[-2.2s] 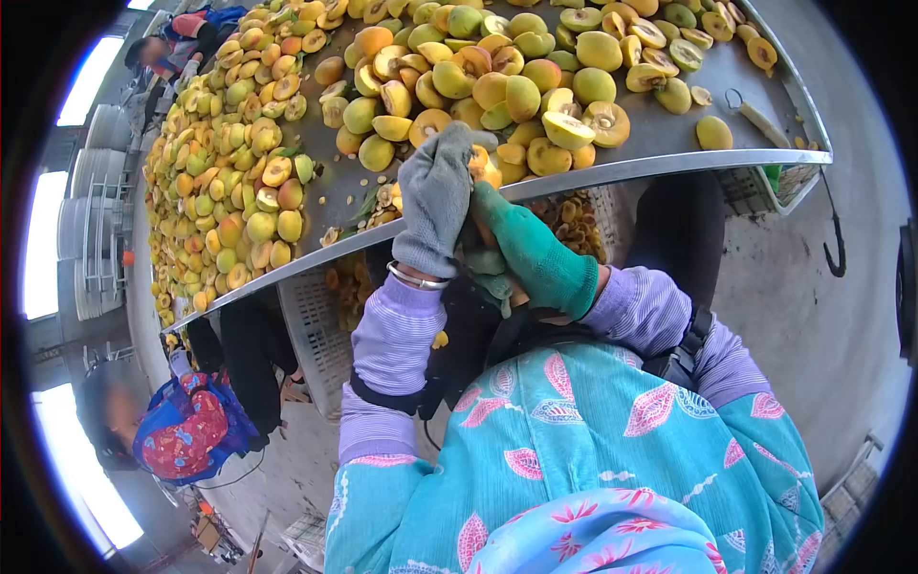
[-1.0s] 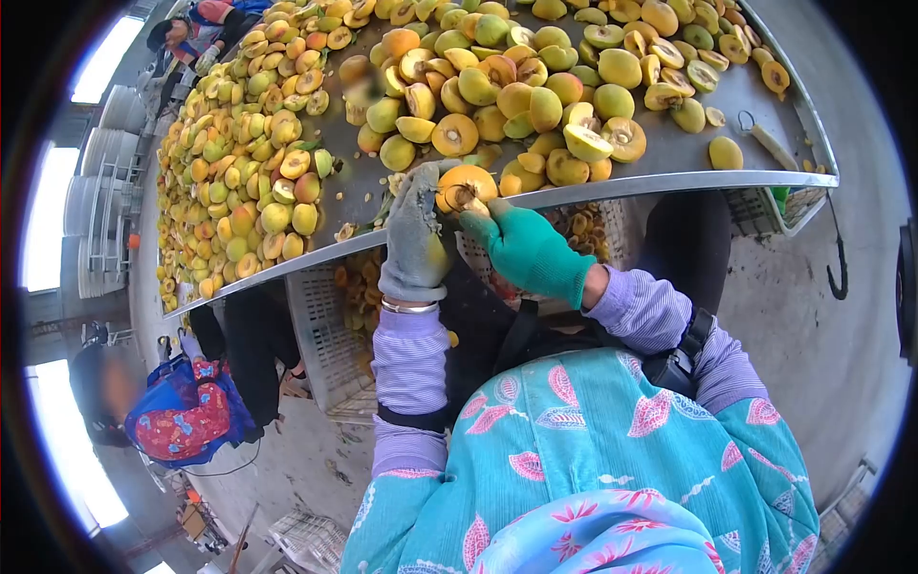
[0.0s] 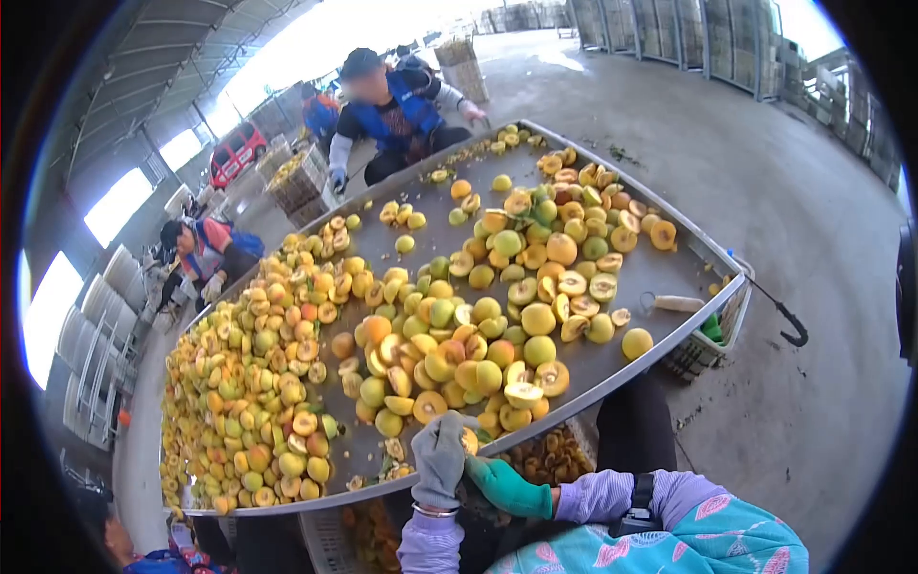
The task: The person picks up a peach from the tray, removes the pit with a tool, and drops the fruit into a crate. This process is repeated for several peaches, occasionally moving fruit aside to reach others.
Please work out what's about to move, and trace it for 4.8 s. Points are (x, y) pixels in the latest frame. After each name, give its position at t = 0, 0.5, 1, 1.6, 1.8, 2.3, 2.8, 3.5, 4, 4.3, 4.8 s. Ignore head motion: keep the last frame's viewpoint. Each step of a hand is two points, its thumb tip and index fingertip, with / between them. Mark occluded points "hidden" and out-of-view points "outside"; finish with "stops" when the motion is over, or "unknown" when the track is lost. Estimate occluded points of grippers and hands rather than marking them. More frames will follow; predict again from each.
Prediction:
wooden-handled pitting tool: (473, 461) (472, 468) (497, 494) (456, 446) (446, 448) (465, 461) (472, 462) (478, 464) (479, 474) (483, 469) (476, 457)
yellow peach half: hidden hidden hidden (390, 430) (420, 449) (441, 454) (452, 460) (475, 445) (476, 443) (374, 510) hidden
yellow-green peach half: hidden hidden hidden hidden hidden (390, 452) (390, 452) (390, 452) (390, 452) (390, 452) (375, 438)
left hand: (452, 416)/(470, 426) (456, 410)/(480, 422) (363, 418)/(354, 415) (378, 430)/(383, 411) (405, 445)/(414, 424) (427, 457)/(427, 435) (461, 456)/(447, 437) (462, 426)/(471, 434) (446, 414)/(475, 419) (355, 481)/(362, 486) (385, 450)/(377, 429)
right hand: (462, 458)/(461, 482) (468, 449)/(471, 484) (486, 471)/(490, 498) (449, 457)/(458, 458) (443, 458)/(455, 455) (459, 466)/(468, 467) (465, 467)/(473, 470) (473, 455)/(476, 494) (474, 451)/(476, 486) (490, 462)/(500, 492) (467, 464)/(476, 483)

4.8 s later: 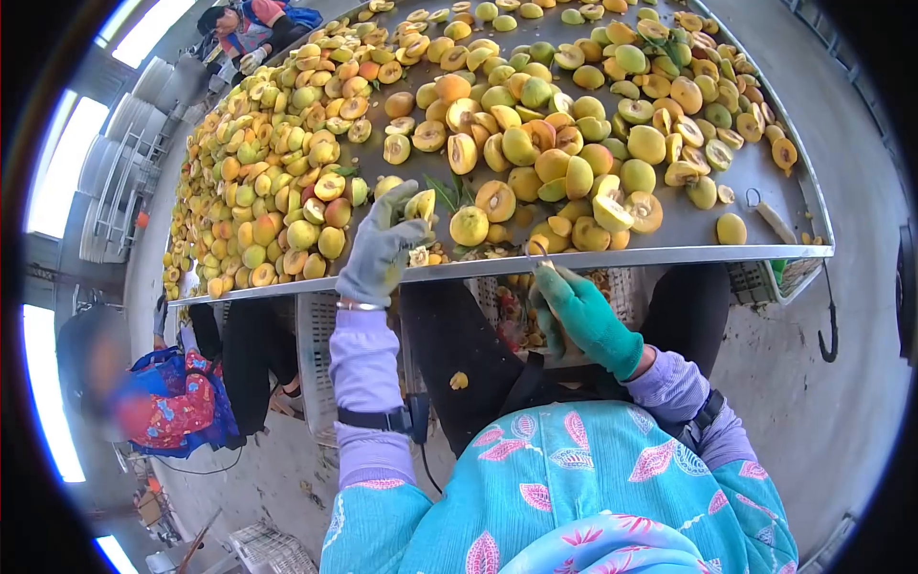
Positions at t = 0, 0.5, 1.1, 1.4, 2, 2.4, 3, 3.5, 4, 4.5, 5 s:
wooden-handled pitting tool: (546, 267) (518, 264) (515, 290) (535, 263) (525, 287) (479, 312) (519, 256) (511, 255) (522, 280) (527, 286) (488, 291)
yellow-green peach half: (419, 208) (499, 253) (518, 253) (545, 238) (530, 239) (461, 266) hidden hidden hidden hidden hidden
small yellow peach half: (387, 188) (387, 188) (387, 188) (387, 188) (387, 188) (387, 188) (411, 200) (495, 242) (520, 263) (537, 247) (477, 250)
left hand: (428, 226)/(424, 199) (504, 229)/(500, 222) (511, 215)/(532, 238) (548, 199)/(557, 228) (514, 195)/(547, 216) (421, 244)/(461, 244) (422, 201)/(419, 177) (493, 221)/(505, 216) (517, 220)/(532, 248) (567, 227)/(562, 246) (456, 214)/(492, 225)
right hand: (536, 272)/(531, 301) (513, 267)/(513, 281) (517, 269)/(503, 317) (533, 243)/(520, 289) (524, 247)/(513, 295) (485, 285)/(494, 333) (512, 268)/(509, 285) (505, 261)/(505, 266) (513, 279)/(502, 296) (533, 252)/(512, 304) (490, 267)/(483, 314)

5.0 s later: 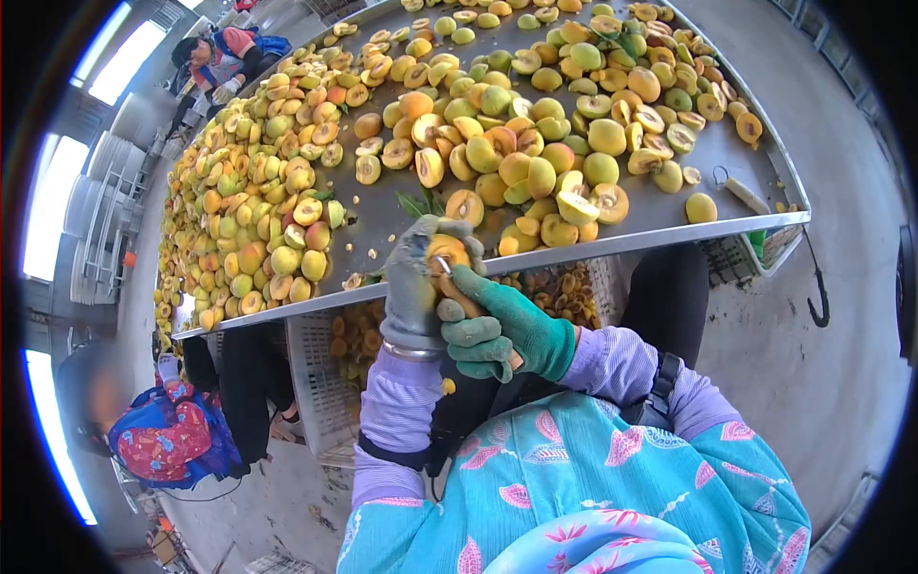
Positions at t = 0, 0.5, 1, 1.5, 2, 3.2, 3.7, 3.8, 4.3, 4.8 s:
wooden-handled pitting tool: (458, 291) (531, 312) (777, 133) (738, 84) (651, 60) (485, 177) (510, 278) (505, 278) (509, 300) (517, 287)
pile of peach halves: (559, 126) (559, 126) (559, 126) (606, 129) (544, 194) (525, 174) stops
green peach half: hidden hidden hidden hidden hidden (469, 212) (483, 270) (480, 276) (486, 279) (506, 270)
left hand: (421, 223)/(457, 230) (338, 334)/(337, 337) (421, 56)/(404, 67) (689, 35)/(680, 22) (604, 58)/(584, 60) (471, 221)/(465, 182) (480, 260)/(483, 237) (468, 258)/(483, 242) (490, 262)/(486, 247) (492, 233)/(507, 240)
right hand: (458, 269)/(454, 313) (516, 297)/(516, 329) (770, 123)/(770, 139) (735, 78)/(732, 84) (644, 55)/(640, 60) (481, 179)/(486, 184) (507, 290)/(519, 281) (503, 287)/(509, 287) (501, 281)/(517, 332) (508, 294)/(509, 305)

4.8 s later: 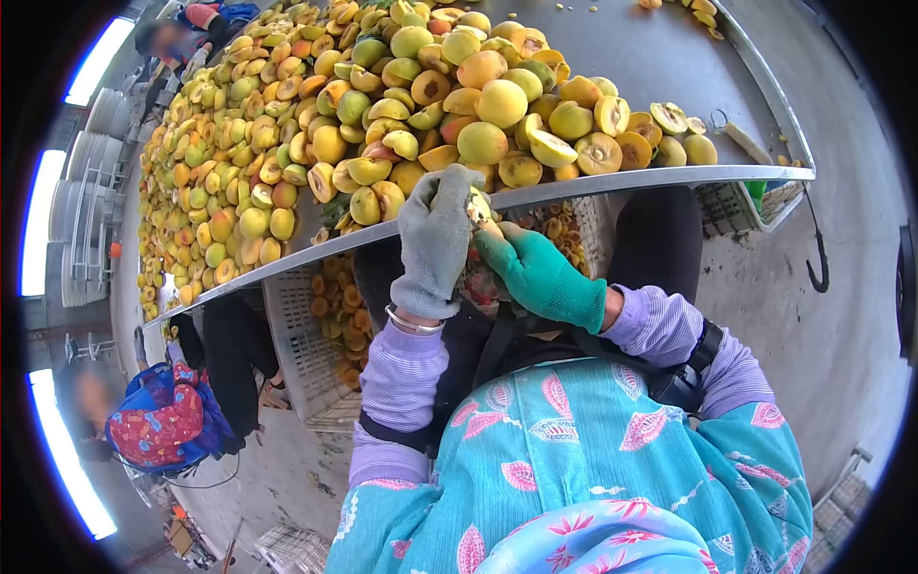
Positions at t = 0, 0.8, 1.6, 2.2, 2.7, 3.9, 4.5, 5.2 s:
wooden-handled pitting tool: (489, 230) (482, 208) (486, 233) (514, 268) (464, 208) (469, 230) (470, 255) (455, 254)
green peach half: (475, 210) (474, 185) (483, 187) hidden hidden hidden hidden hidden
yellow peach half: (366, 207) (366, 207) (366, 207) (366, 207) (361, 207) (456, 207) (462, 199) (320, 269)
left hand: (456, 168)/(475, 176) (453, 140)/(476, 155) (476, 140)/(501, 168) (331, 218)/(320, 226) (383, 204)/(368, 173) (460, 187)/(467, 187) (454, 170)/(477, 175) (304, 241)/(322, 239)
right hand: (478, 237)/(482, 250) (460, 201)/(465, 223) (477, 192)/(472, 242) (495, 242)/(494, 275) (458, 212)/(457, 242) (452, 240)/(459, 241) (451, 215)/(453, 265) (455, 229)/(465, 265)

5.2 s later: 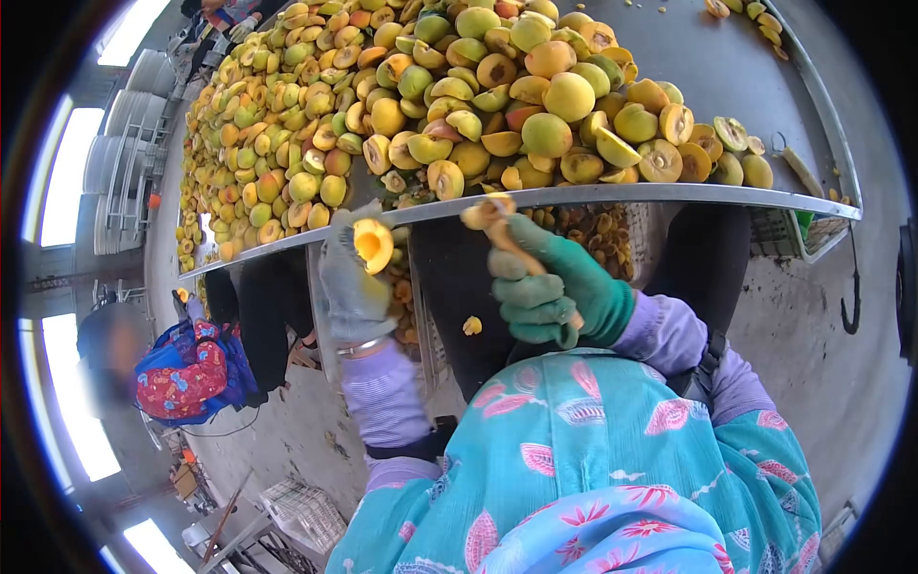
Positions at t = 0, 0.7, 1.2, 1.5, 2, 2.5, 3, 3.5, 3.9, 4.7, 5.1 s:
wooden-handled pitting tool: (514, 247) (486, 205) (505, 209) (508, 222) (521, 222) (505, 246) (546, 288) (565, 255) (527, 192) (510, 186) (496, 206)
yellow-orange peach half: (446, 179) (464, 192) (488, 189) (497, 194) (528, 153) (519, 203) hidden hidden hidden hidden hidden
large yellow peach half: hidden hidden hidden hidden hidden hidden hidden (408, 175) (411, 154) (466, 198) (467, 206)
left hand: (359, 214)/(377, 213) (478, 185)/(470, 159) (450, 159)/(488, 154) (464, 157)/(489, 161) (534, 132)/(547, 147) (534, 172)/(549, 190) (433, 151)/(402, 159) (416, 166)/(409, 153) (421, 168)/(419, 147) (491, 189)/(468, 157) (483, 191)/(472, 169)
right hand: (516, 221)/(523, 260) (475, 221)/(491, 196) (492, 222)/(508, 209) (493, 227)/(489, 221) (525, 167)/(512, 235) (496, 211)/(498, 264) (543, 243)/(532, 280) (550, 212)/(539, 250) (515, 188)/(513, 215) (498, 210)/(524, 194) (489, 228)/(509, 208)

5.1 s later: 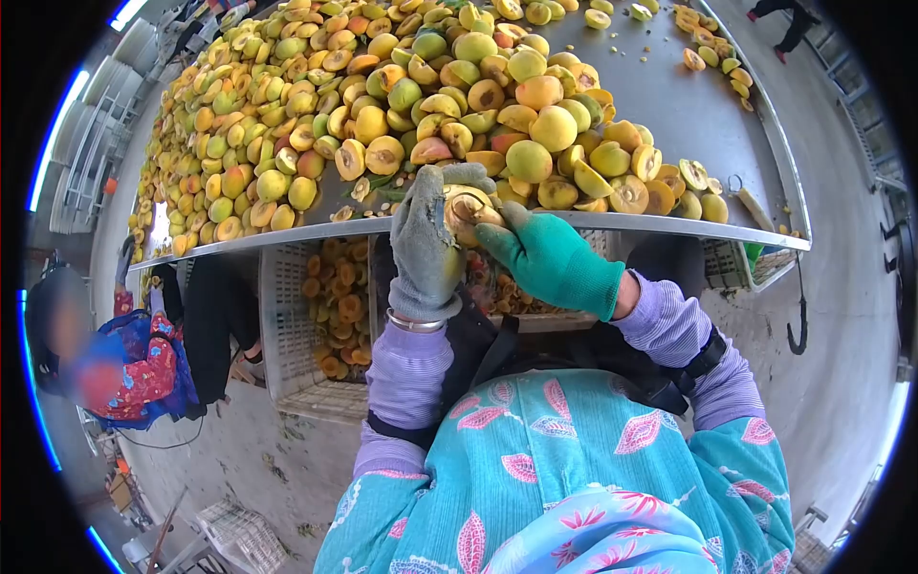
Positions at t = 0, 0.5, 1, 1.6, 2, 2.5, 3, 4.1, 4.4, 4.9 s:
wooden-handled pitting tool: (488, 218) (489, 234) (495, 228) (521, 199) (541, 185) (529, 216) (531, 217) (531, 228) (524, 261) (523, 294)
large yellow peach half: (466, 212) (473, 210) (494, 200) (510, 187) (502, 189) (512, 195) (527, 186) (538, 203) (538, 213) hidden
left hand: (484, 200)/(474, 178) (434, 171)/(471, 174) (485, 157)/(507, 181) (509, 154)/(521, 158) (509, 178)/(513, 155) (499, 159)/(501, 156) (508, 150)/(511, 157) (541, 164)/(554, 187) (558, 184)/(559, 203) (381, 175)/(370, 166)
right hand: (482, 237)/(496, 222) (482, 241)/(474, 244) (486, 228)/(473, 239) (515, 199)/(501, 218) (533, 189)/(528, 201) (520, 224)/(526, 234) (520, 224)/(521, 230) (526, 216)/(504, 256) (524, 216)/(504, 262) (513, 253)/(507, 291)

